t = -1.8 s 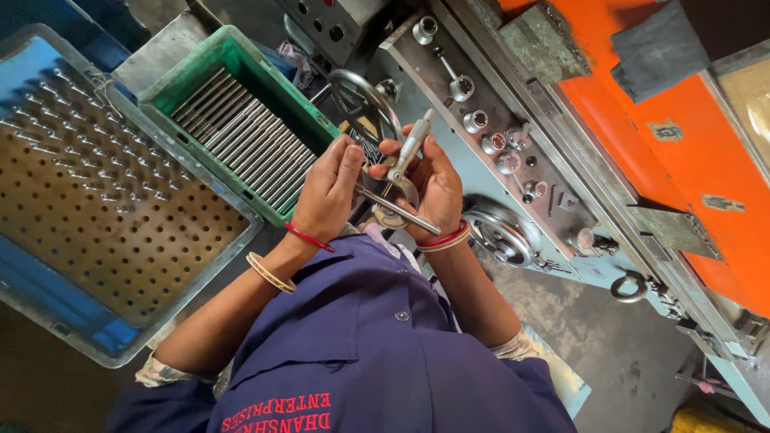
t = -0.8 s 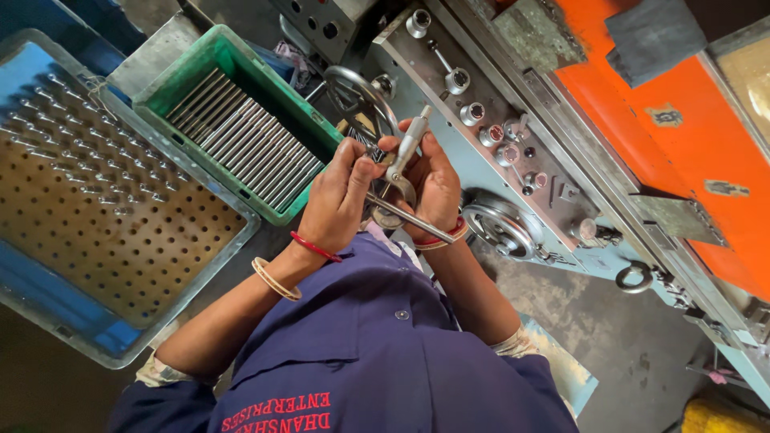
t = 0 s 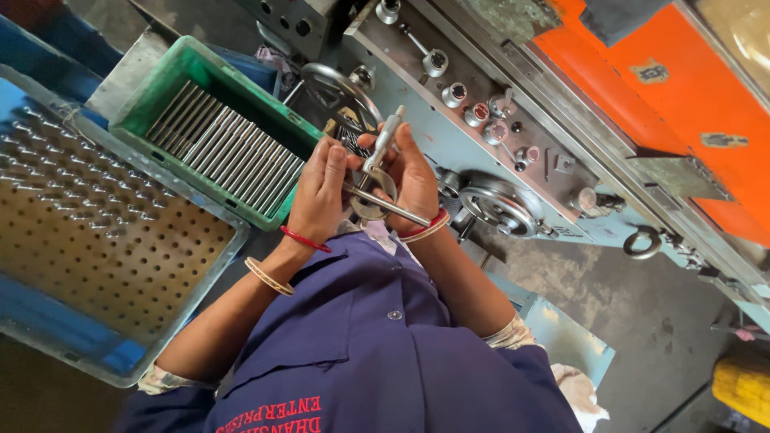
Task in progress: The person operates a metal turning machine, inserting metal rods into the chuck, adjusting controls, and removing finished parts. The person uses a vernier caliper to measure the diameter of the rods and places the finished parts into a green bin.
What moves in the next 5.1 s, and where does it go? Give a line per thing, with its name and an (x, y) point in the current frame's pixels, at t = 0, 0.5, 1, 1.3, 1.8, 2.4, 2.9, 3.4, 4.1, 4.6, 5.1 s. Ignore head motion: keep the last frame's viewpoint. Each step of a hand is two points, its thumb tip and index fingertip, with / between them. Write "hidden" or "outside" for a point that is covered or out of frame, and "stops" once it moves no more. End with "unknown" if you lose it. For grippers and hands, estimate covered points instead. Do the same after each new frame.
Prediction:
silver micrometer: (374, 159) (497, 280) hidden hidden hidden hidden hidden hidden hidden hidden hidden
steel rod: (380, 202) (279, 122) (226, 109) (226, 95) (217, 122) (162, 129) (155, 131) (78, 143) (138, 245) (164, 210) hidden
small metal drive clamp: hidden (220, 94) (173, 110) (179, 90) (175, 110) (158, 136) (148, 137) (154, 91) (186, 120) hidden hidden
left hand: (338, 146)/(350, 162) (244, 91)/(233, 102) (197, 110)/(181, 111) (203, 105)/(188, 100) (190, 111)/(173, 102) (159, 91)/(182, 113) (145, 94)/(165, 121) (65, 114)/(105, 135) (139, 221)/(153, 229) (182, 205)/(186, 208) (164, 163)/(172, 173)
right hand: (411, 129)/(383, 124) (518, 244)/(527, 248) (553, 322)/(559, 324) (556, 179)/(558, 180) (487, 94)/(483, 85) (294, 74)/(303, 88) (196, 98)/(217, 123) (171, 124)/(172, 120) (196, 129)/(190, 120) (240, 97)/(231, 98) (230, 133)/(227, 134)

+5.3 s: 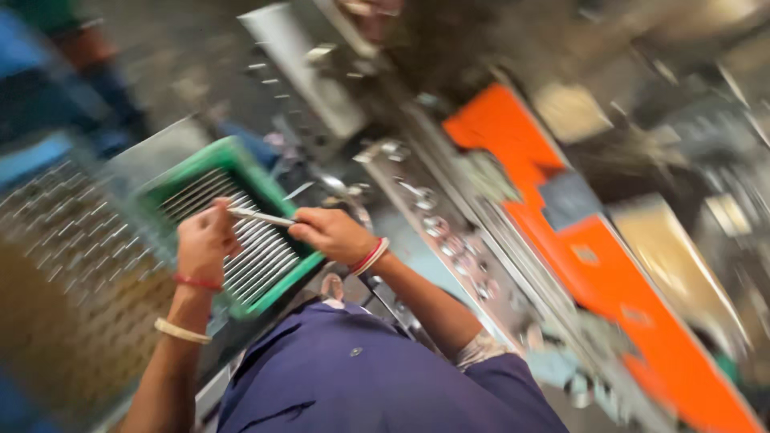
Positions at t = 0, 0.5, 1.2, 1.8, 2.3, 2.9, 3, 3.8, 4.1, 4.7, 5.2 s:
steel rod: (260, 216) (343, 220) (260, 212) (266, 210) (304, 207) (304, 256) (298, 264) (397, 230) (593, 163) (598, 190) (599, 195)
steel rod: hidden hidden hidden hidden hidden hidden hidden hidden (684, 155) (625, 161) (621, 165)
small metal drive clamp: hidden (324, 209) (260, 210) (266, 208) (305, 206) (342, 226) (343, 233) (406, 201) (646, 118) hidden hidden
long tailstock lever: hidden (768, 308) (768, 308) (768, 308) (768, 308) (768, 308) (768, 308) (768, 308) (768, 308) (747, 344) (746, 343)
left hand: (221, 200)/(235, 219) (326, 188)/(334, 199) (287, 191)/(277, 202) (294, 194)/(278, 201) (333, 198)/(312, 190) (342, 213)/(339, 235) (346, 223)/(338, 246) (417, 178)/(418, 190) (661, 123)/(655, 131) (634, 132)/(627, 146) (622, 130)/(620, 149)
right hand: (292, 233)/(294, 232) (361, 241)/(372, 240) (398, 190)/(401, 186) (387, 182)/(389, 179) (383, 173)/(395, 177) (362, 253)/(361, 243) (363, 261)/(361, 251) (481, 263)/(482, 280) outside outside outside

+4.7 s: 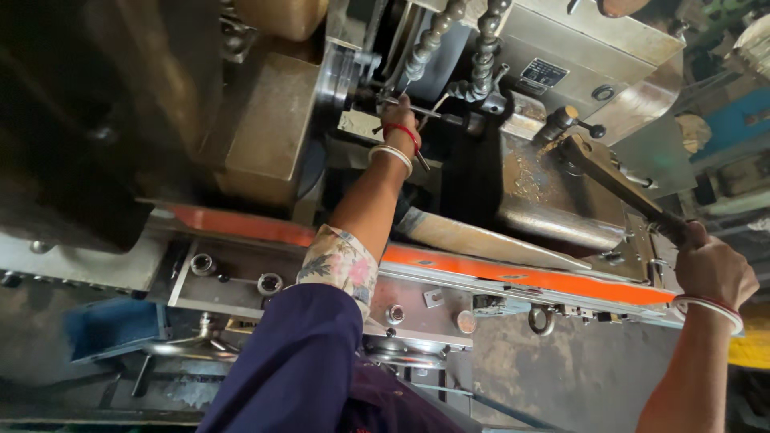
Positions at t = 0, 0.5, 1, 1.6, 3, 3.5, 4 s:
steel rod: (417, 152) (423, 152) (416, 161) (425, 158) (422, 115) hidden hidden
steel rod: (419, 109) (421, 112) (418, 113) (395, 118) (407, 120) (427, 157) (211, 286)
small metal drive clamp: (380, 99) (380, 99) (380, 99) hidden (370, 118) (320, 164) (201, 277)
left hand: (404, 80)/(410, 95) (395, 81)/(409, 98) (392, 89)/(401, 102) (389, 96)/(396, 102) (388, 95)/(389, 94) (428, 124)/(424, 134) (201, 251)/(237, 256)
right hand: (698, 226)/(696, 250) (703, 230)/(701, 261) (703, 233)/(704, 265) (694, 254)/(694, 276) (690, 239)/(715, 234) (438, 315)/(440, 310) (416, 343)/(423, 324)

